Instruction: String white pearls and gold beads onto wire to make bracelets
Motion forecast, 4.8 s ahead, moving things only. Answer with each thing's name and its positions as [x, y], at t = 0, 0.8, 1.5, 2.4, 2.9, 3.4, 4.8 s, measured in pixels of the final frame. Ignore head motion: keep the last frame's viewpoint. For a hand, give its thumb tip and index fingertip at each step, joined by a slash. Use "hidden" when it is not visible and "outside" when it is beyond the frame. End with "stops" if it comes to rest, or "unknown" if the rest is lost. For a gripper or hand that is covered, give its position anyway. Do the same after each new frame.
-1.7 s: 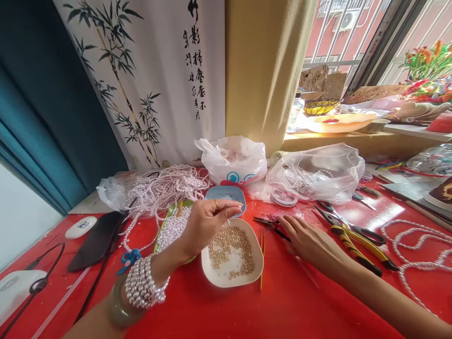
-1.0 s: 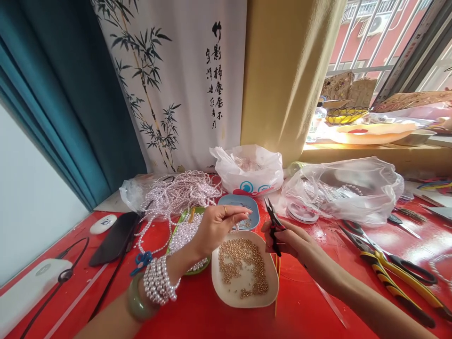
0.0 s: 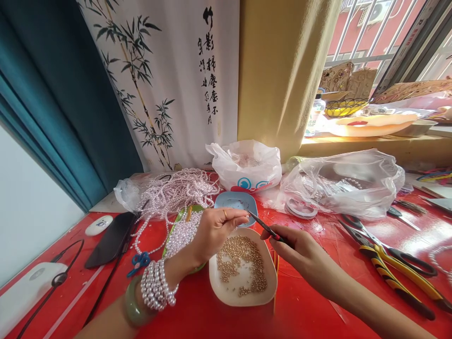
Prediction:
pearl and gold bead bracelet strand: [237, 229] [238, 236] [240, 237] [243, 222] [244, 223] [241, 219] [242, 231]
right hand: [269, 239]/[263, 247] [278, 242]/[257, 254] [278, 243]/[265, 255] [278, 241]/[277, 257] [280, 240]/[272, 247] [281, 239]/[282, 253] [274, 247]/[276, 267]

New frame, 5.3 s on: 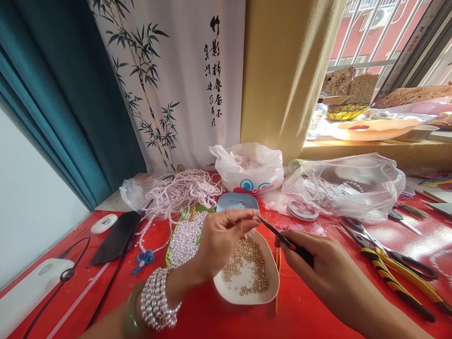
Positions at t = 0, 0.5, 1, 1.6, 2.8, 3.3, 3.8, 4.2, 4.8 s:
left hand: [258, 221]/[259, 216] [253, 218]/[258, 212] [255, 221]/[260, 217] [252, 222]/[257, 221] [259, 226]/[249, 223] [261, 224]/[255, 218] [259, 222]/[257, 213] stops
right hand: [282, 244]/[277, 256] [289, 237]/[279, 231] [286, 240]/[276, 235] [285, 242]/[276, 239] [288, 242]/[282, 248] [286, 241]/[281, 246] [285, 242]/[278, 243] [287, 240]/[277, 240] [290, 240]/[281, 243]

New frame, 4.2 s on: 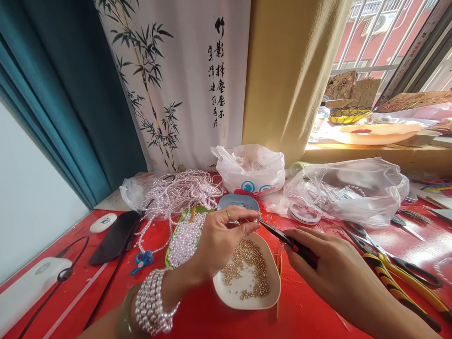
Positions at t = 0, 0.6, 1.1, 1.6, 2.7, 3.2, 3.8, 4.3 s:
pearl and gold bead bracelet strand: [246, 237] [247, 239] [259, 248] [251, 243] [251, 245] [247, 240] [245, 240] [255, 249]
right hand: [290, 244]/[279, 244] [293, 244]/[283, 247] [291, 247]/[289, 255] [290, 248]/[285, 253] [291, 246]/[286, 251] [292, 244]/[284, 242] [293, 244]/[287, 244] [294, 245]/[291, 252]

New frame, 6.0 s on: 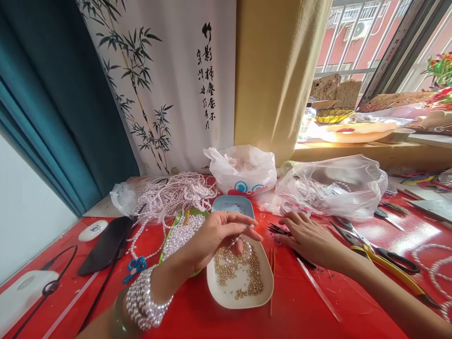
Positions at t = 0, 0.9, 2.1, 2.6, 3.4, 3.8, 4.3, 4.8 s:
black-handled needle-nose pliers: [284, 232] hidden hidden hidden [304, 233] stops
pearl and gold bead bracelet strand: [241, 250] [240, 240] [203, 237] [202, 226] [197, 222] [200, 226] [201, 227] [213, 237]
left hand: [247, 226]/[255, 226] [257, 239]/[255, 235] [231, 208]/[230, 211] [222, 203]/[223, 205] [196, 221]/[201, 221] [200, 226]/[202, 225] [201, 226]/[204, 226] [232, 219]/[230, 216]
right hand: [277, 232]/[280, 230] [267, 237]/[260, 242] [268, 230]/[265, 238] [236, 215]/[233, 222] [241, 215]/[235, 219] [240, 222]/[233, 224] [242, 221]/[240, 223] [243, 225]/[243, 228]

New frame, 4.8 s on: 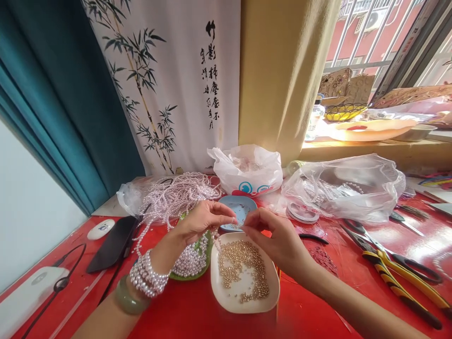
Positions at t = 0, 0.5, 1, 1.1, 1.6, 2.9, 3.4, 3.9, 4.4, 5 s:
pearl and gold bead bracelet strand: [217, 239] [221, 240] [224, 241] [225, 241] [227, 243] [237, 228] [240, 227] stops
left hand: [236, 221]/[234, 218] [242, 226]/[239, 223] [246, 229]/[241, 225] [247, 229]/[242, 226] [247, 232]/[247, 234] [244, 221]/[242, 216] [245, 222]/[245, 218] stops

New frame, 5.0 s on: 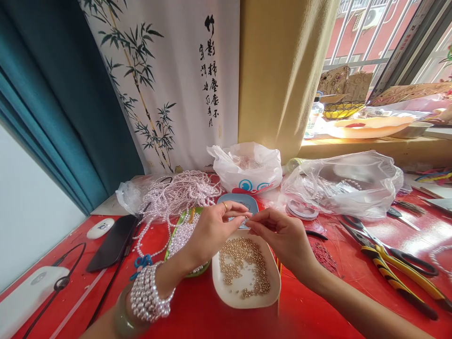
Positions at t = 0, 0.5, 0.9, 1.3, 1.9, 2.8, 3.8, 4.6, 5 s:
black-handled needle-nose pliers: [314, 234] [314, 234] [314, 234] [314, 234] [294, 233] [278, 219] [275, 226] [271, 226] [274, 232]
left hand: [247, 218]/[248, 212] [250, 216]/[250, 217] [250, 221]/[258, 217] [254, 226]/[259, 222] [245, 211]/[246, 211] [243, 209]/[248, 208] [246, 212]/[249, 210] [247, 214]/[251, 220] [246, 210]/[249, 210]
right hand: [250, 224]/[251, 226] [253, 222]/[254, 224] [254, 220]/[259, 212] [254, 222]/[255, 215] [291, 232]/[292, 224] [277, 232]/[265, 226] [276, 238]/[270, 234] [278, 235]/[267, 225] [278, 243]/[273, 250]

